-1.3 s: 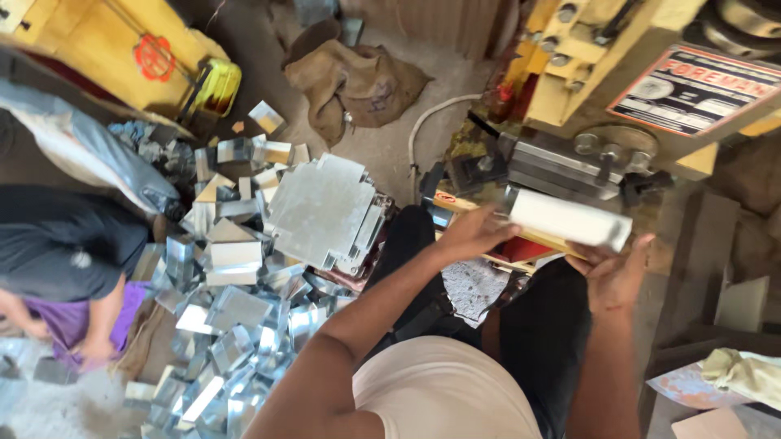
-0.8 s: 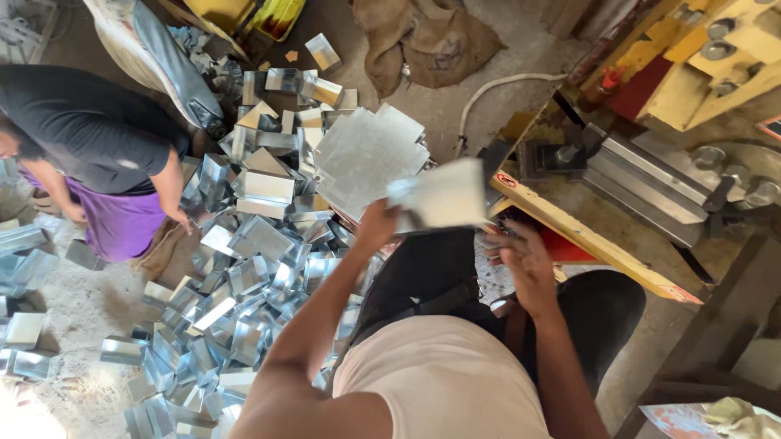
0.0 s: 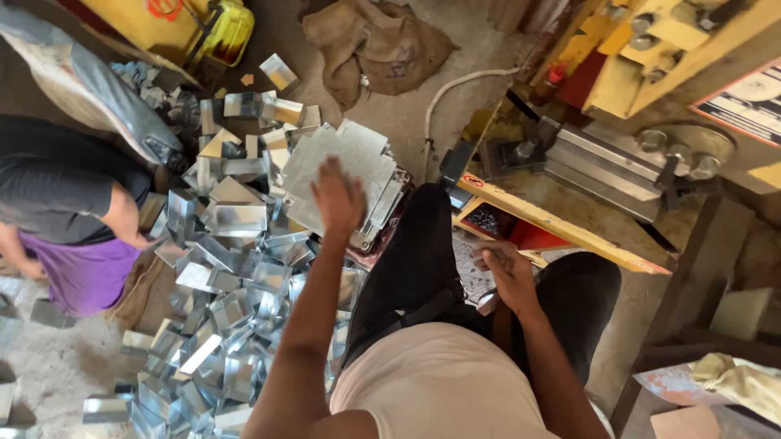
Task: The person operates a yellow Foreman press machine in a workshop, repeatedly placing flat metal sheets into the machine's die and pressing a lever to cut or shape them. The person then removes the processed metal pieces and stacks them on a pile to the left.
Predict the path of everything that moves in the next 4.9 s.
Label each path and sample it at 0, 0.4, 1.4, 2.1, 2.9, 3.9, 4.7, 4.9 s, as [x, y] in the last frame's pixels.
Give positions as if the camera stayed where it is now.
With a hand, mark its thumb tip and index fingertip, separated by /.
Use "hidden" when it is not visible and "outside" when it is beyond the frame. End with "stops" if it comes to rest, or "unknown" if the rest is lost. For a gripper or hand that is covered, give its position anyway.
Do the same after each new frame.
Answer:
notched galvanized metal sheet: [338, 174] [332, 150] [584, 208] [579, 203] [591, 202] [595, 193] [622, 203] [623, 202]
left hand: [349, 184]/[329, 162] [317, 134]/[273, 128] [513, 203]/[511, 206] [500, 183]/[509, 201] [538, 227]/[530, 208] [503, 192]/[512, 194] [538, 199]/[551, 206] [542, 198]/[542, 190]
right hand: [486, 255]/[481, 248] [513, 265]/[508, 257] [603, 253]/[621, 234] [646, 249]/[624, 236] [561, 309]/[545, 295] [640, 247]/[624, 231] [616, 236]/[615, 225] [606, 236]/[605, 228]

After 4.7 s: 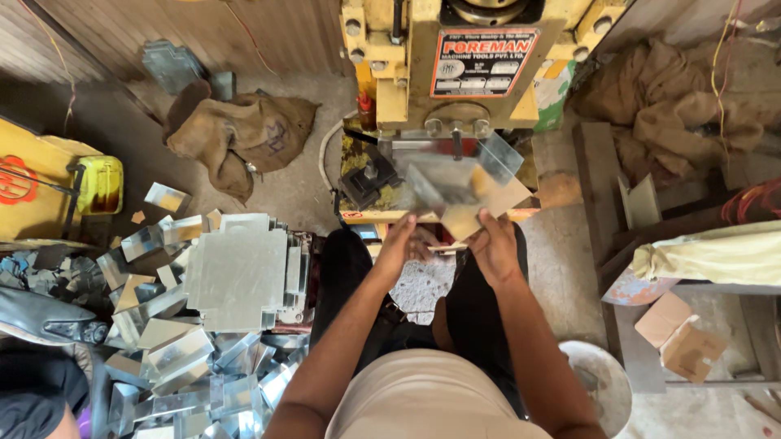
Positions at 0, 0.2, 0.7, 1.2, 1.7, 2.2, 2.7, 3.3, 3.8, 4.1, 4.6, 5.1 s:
notched galvanized metal sheet: [466, 187] [463, 187] [446, 182] [448, 178] [447, 164] [453, 194] [448, 165] [451, 163] [446, 207] [356, 263] outside outside
left hand: [409, 212]/[428, 210] [412, 210]/[414, 200] [413, 210]/[411, 196] [425, 243]/[427, 239] [448, 181]/[451, 200] [366, 195]/[407, 195] [409, 196]/[396, 169] [414, 191]/[387, 164] [397, 235]/[398, 227] [327, 274]/[315, 272] outside [126, 430]/[118, 436]
right hand: [489, 209]/[485, 200] [478, 215]/[476, 207] [450, 218]/[441, 224] [451, 216]/[447, 217] [502, 203]/[465, 208] [488, 202]/[500, 177] [471, 192]/[497, 172] [474, 189]/[510, 162] [497, 206]/[488, 201] [409, 255]/[407, 234] [368, 272]/[360, 271] [389, 266]/[382, 265]

